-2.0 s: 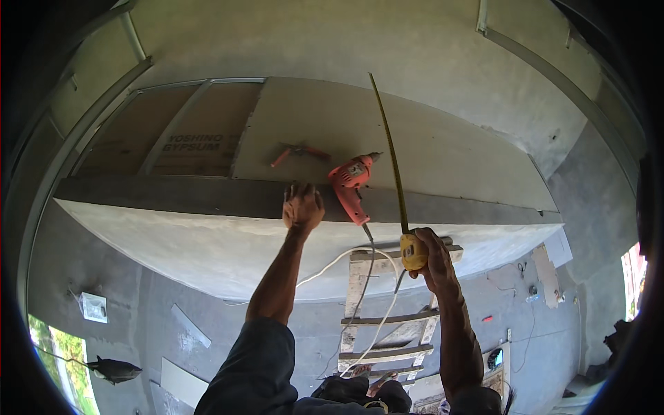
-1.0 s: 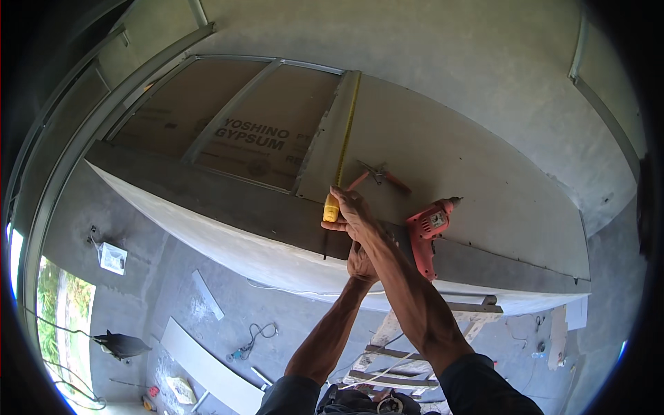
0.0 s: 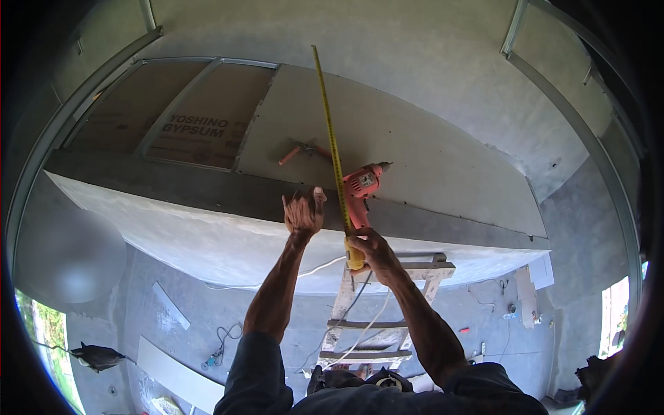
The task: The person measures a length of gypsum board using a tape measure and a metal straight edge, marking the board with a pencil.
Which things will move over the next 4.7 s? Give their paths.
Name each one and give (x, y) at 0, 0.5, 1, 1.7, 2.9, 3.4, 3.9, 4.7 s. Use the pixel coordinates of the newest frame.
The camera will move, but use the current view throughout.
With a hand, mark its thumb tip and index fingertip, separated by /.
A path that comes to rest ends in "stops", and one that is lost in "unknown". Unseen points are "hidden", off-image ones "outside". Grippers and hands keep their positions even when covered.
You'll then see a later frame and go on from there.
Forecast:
yellow tape measure: (355, 254) (341, 277) (346, 323) (264, 247) (242, 237) (243, 235) (264, 251) (448, 267)
left hand: (320, 189)/(321, 200) (318, 190)/(313, 193) (310, 187)/(304, 190) (322, 194)/(316, 203) (317, 196)/(314, 208) (316, 197)/(313, 208) (314, 196)/(310, 202) (312, 194)/(309, 199)
right hand: (351, 238)/(351, 236) (335, 269)/(337, 257) (342, 312)/(335, 302) (260, 224)/(260, 233) (240, 213)/(240, 226) (245, 210)/(240, 226) (259, 234)/(256, 235) (445, 248)/(438, 251)

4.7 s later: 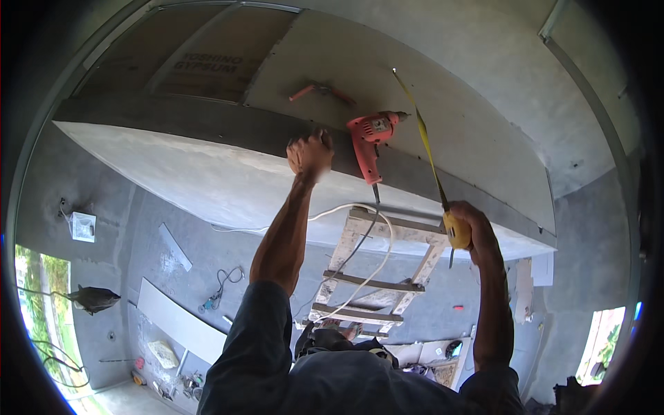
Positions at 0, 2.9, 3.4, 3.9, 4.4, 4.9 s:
yellow tape measure: (456, 229) (399, 265) (355, 338) (315, 390) (214, 332) (208, 290)
right hand: (456, 208)/(448, 210) (394, 263)/(406, 258) (401, 274)/(415, 274) (318, 388)/(321, 389) (216, 337)/(217, 334) (208, 293)/(208, 293)

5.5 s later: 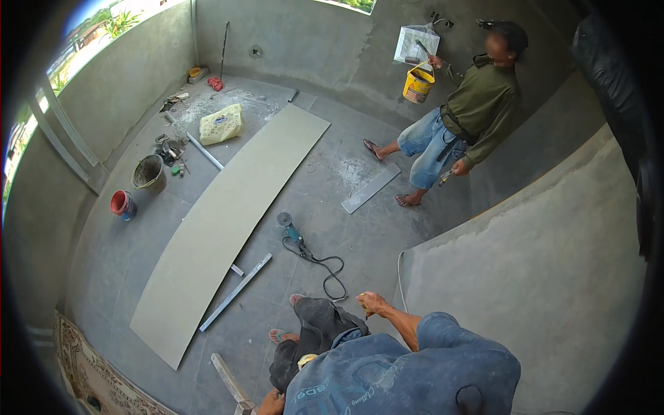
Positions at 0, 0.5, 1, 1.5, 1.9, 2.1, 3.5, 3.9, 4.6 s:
yellow tape measure: (362, 301) (341, 297) (328, 266) (353, 284) (315, 277) (294, 288) (237, 255) (233, 283) (231, 289)
left hand: (288, 396)/(284, 394) (294, 397)/(284, 392) (312, 379)/(306, 376) (324, 384)/(330, 380) (325, 379)/(329, 382) (338, 375)/(340, 380) (175, 361)/(166, 362) (188, 386)/(189, 388) (191, 390)/(193, 393)
right hand: (356, 298)/(357, 299) (339, 295)/(340, 297) (324, 269)/(323, 268) (350, 281)/(346, 281) (311, 270)/(308, 273) (290, 282)/(288, 286) (236, 258)/(234, 257) (232, 285)/(232, 285) (229, 292)/(229, 290)

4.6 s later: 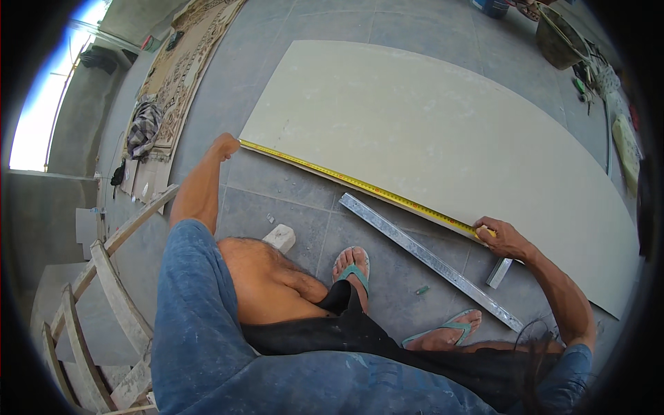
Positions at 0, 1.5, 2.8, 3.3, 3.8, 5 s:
yellow tape measure: (486, 234) (524, 261) (531, 264) stops
short green pencil: hidden hidden hidden hidden (459, 196) (459, 213)
left hand: (236, 144)/(234, 148) (306, 134)/(303, 129) (416, 291)/(416, 288) (460, 249)/(457, 243) (459, 201)/(460, 194) (462, 219)/(463, 217)
right hand: (482, 231)/(479, 229) (520, 263)/(516, 260) (523, 254)/(517, 255) stops

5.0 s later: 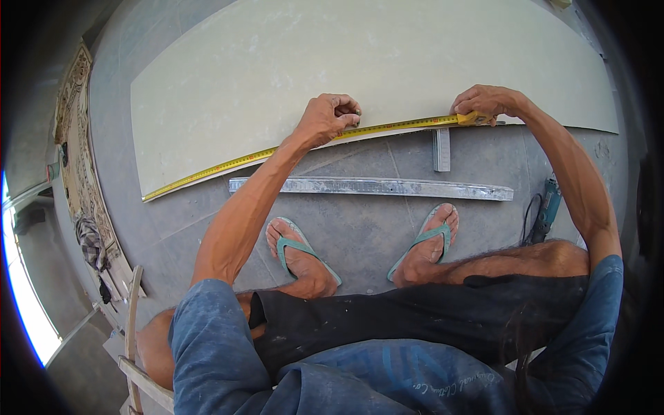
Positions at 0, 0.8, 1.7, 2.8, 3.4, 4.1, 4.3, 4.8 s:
yellow tape measure: (473, 119) (473, 117) (473, 115) (474, 116) (475, 105) outside outside outside
short green pencil: (348, 114) (351, 118) (350, 118) (357, 118) (329, 82) hidden hidden hidden
left hand: (356, 119)/(356, 115) (354, 120)/(356, 117) (351, 119)/(357, 116) (350, 121)/(356, 117) (332, 87)/(331, 84) (222, 158)/(220, 152) (195, 220)/(193, 214) (211, 232)/(207, 226)
right hand: (460, 112)/(456, 116) (458, 112)/(453, 116) (463, 109)/(456, 115) (465, 111)/(456, 114) (466, 100)/(458, 108) outside outside outside

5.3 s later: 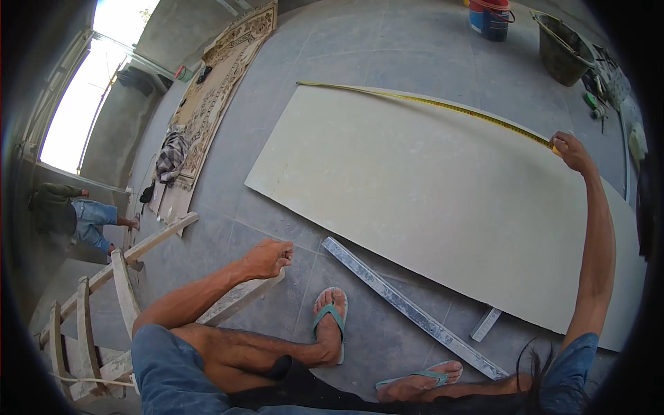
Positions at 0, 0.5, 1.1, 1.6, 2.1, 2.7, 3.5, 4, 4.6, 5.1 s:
short green pencil: hidden (281, 260) hidden hidden hidden (439, 121) (466, 115) (464, 113) (478, 113) (480, 114)
left hand: (287, 262)/(287, 256) (284, 267)/(284, 262) (281, 265)/(280, 261) (284, 257)/(283, 252) (313, 186)/(314, 180) (448, 126)/(445, 125) (473, 121)/(470, 118) (470, 118)/(468, 115) (483, 118)/(482, 115) (484, 119)/(483, 116)

